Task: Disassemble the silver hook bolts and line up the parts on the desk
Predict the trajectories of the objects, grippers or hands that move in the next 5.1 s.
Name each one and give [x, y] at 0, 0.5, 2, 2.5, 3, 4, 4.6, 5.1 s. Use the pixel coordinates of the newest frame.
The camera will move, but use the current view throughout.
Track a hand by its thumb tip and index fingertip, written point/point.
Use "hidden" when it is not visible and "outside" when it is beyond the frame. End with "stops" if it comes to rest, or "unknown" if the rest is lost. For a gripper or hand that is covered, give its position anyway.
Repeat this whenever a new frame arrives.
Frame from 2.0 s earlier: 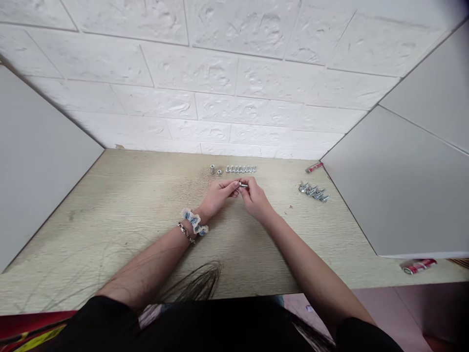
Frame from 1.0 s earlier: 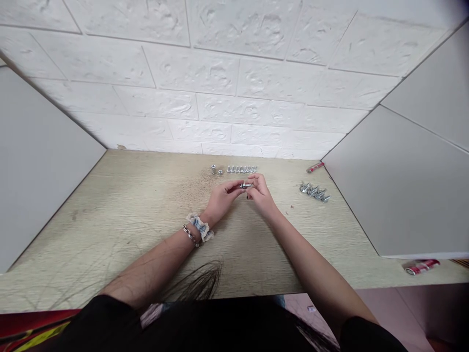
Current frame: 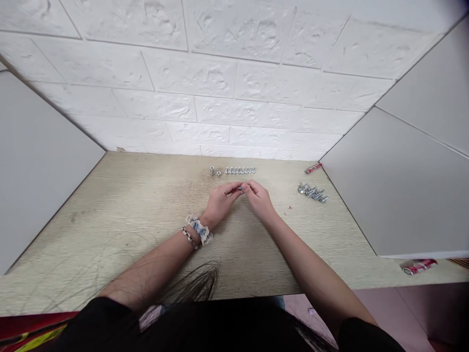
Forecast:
right hand: [242, 185]/[242, 192] [245, 184]/[243, 193] [249, 189]/[252, 175] [245, 192]/[245, 182] [244, 185]/[239, 191] [251, 183]/[251, 190] stops

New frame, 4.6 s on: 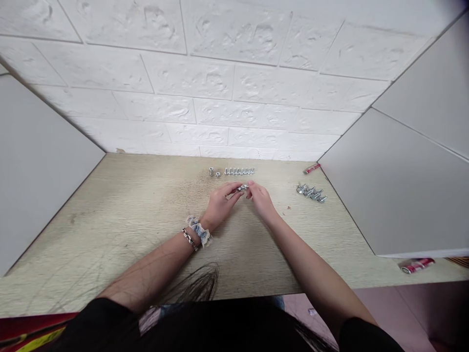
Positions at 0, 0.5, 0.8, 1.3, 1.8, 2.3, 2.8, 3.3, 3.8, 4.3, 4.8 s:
right hand: [248, 183]/[250, 195] [249, 185]/[250, 192] [247, 188]/[249, 193] [246, 186]/[249, 196] [249, 182]/[250, 200] [252, 183]/[250, 194] [249, 188]/[249, 187] [251, 192]/[249, 185] [251, 179]/[254, 201] [247, 182]/[248, 192] [242, 190]/[238, 186]

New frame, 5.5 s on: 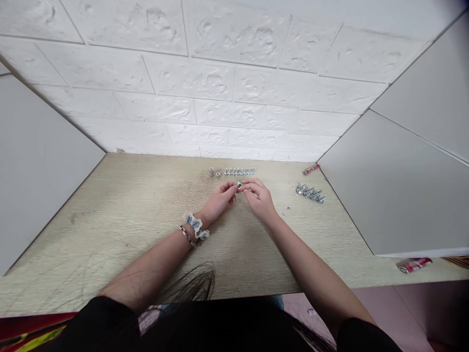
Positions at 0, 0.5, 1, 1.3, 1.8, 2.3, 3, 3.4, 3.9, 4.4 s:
silver bolt: [239, 186] [241, 193] [239, 192] [238, 187] [230, 185] [244, 212] [245, 212] [245, 211] [237, 190] [233, 192]
small silver nut: hidden hidden hidden hidden [244, 182] [219, 172] stops
left hand: [240, 187]/[239, 190] [243, 197]/[248, 194] [242, 193]/[243, 193] [241, 189]/[237, 198] [231, 183]/[230, 190] [249, 209]/[243, 216] [250, 209]/[246, 215] [251, 208]/[246, 215] [237, 189]/[240, 189] [230, 185]/[237, 187]
right hand: [245, 190]/[239, 192] [245, 184]/[243, 196] [243, 185]/[243, 196] [240, 189]/[240, 191] [243, 186]/[242, 181] [220, 175]/[218, 175] [217, 176]/[215, 175] [219, 173]/[218, 170] [242, 183]/[238, 181] [237, 192]/[232, 190]

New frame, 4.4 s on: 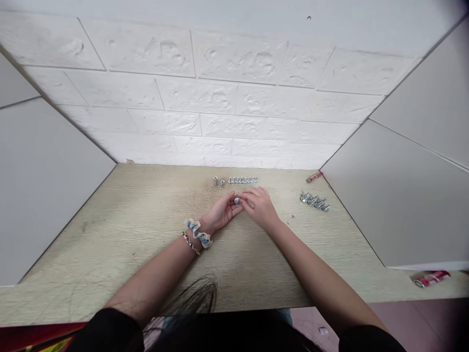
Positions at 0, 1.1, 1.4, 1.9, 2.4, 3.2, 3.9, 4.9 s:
silver bolt: [237, 200] [237, 202] [245, 217] [245, 216] [246, 216] [255, 192] [260, 179] [260, 180]
left hand: [235, 193]/[242, 196] [237, 195]/[243, 198] [249, 209]/[253, 218] [250, 209]/[255, 219] [250, 209]/[254, 218] [243, 196]/[246, 197] [248, 201]/[249, 205] [251, 208]/[252, 208]
right hand: [241, 200]/[237, 198] [248, 195]/[250, 182] [246, 197]/[246, 183] [244, 197]/[242, 184] [244, 197]/[242, 183] [241, 201]/[239, 203] [261, 180]/[257, 177] [333, 206]/[331, 205]

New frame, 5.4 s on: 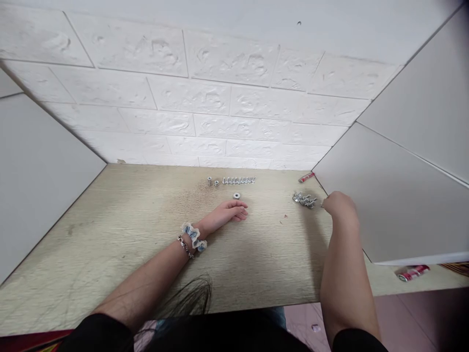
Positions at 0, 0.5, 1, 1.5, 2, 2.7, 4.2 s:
silver hook bolt with nut: [322, 205] [239, 198] [235, 200] [241, 198] stops
left hand: [246, 208]/[246, 209] [241, 204]/[243, 192] [235, 205]/[243, 196] [239, 202]/[241, 193] [241, 205]/[245, 195] stops
right hand: [324, 202]/[324, 202] [243, 197]/[245, 198] [239, 199]/[238, 199] [245, 194]/[245, 193] [243, 196]/[244, 209] [242, 197]/[240, 203] [245, 195]/[245, 204]

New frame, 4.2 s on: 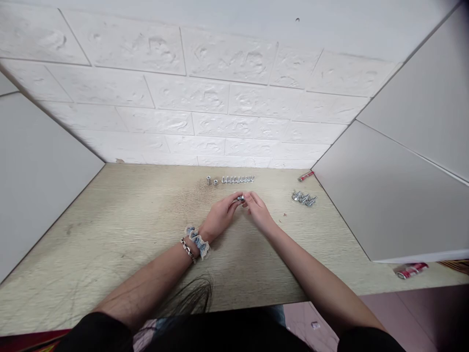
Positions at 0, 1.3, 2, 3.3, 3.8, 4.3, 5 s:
left hand: [239, 203]/[244, 194] [239, 203]/[243, 195] [238, 202]/[242, 194] [233, 196]/[235, 187] stops

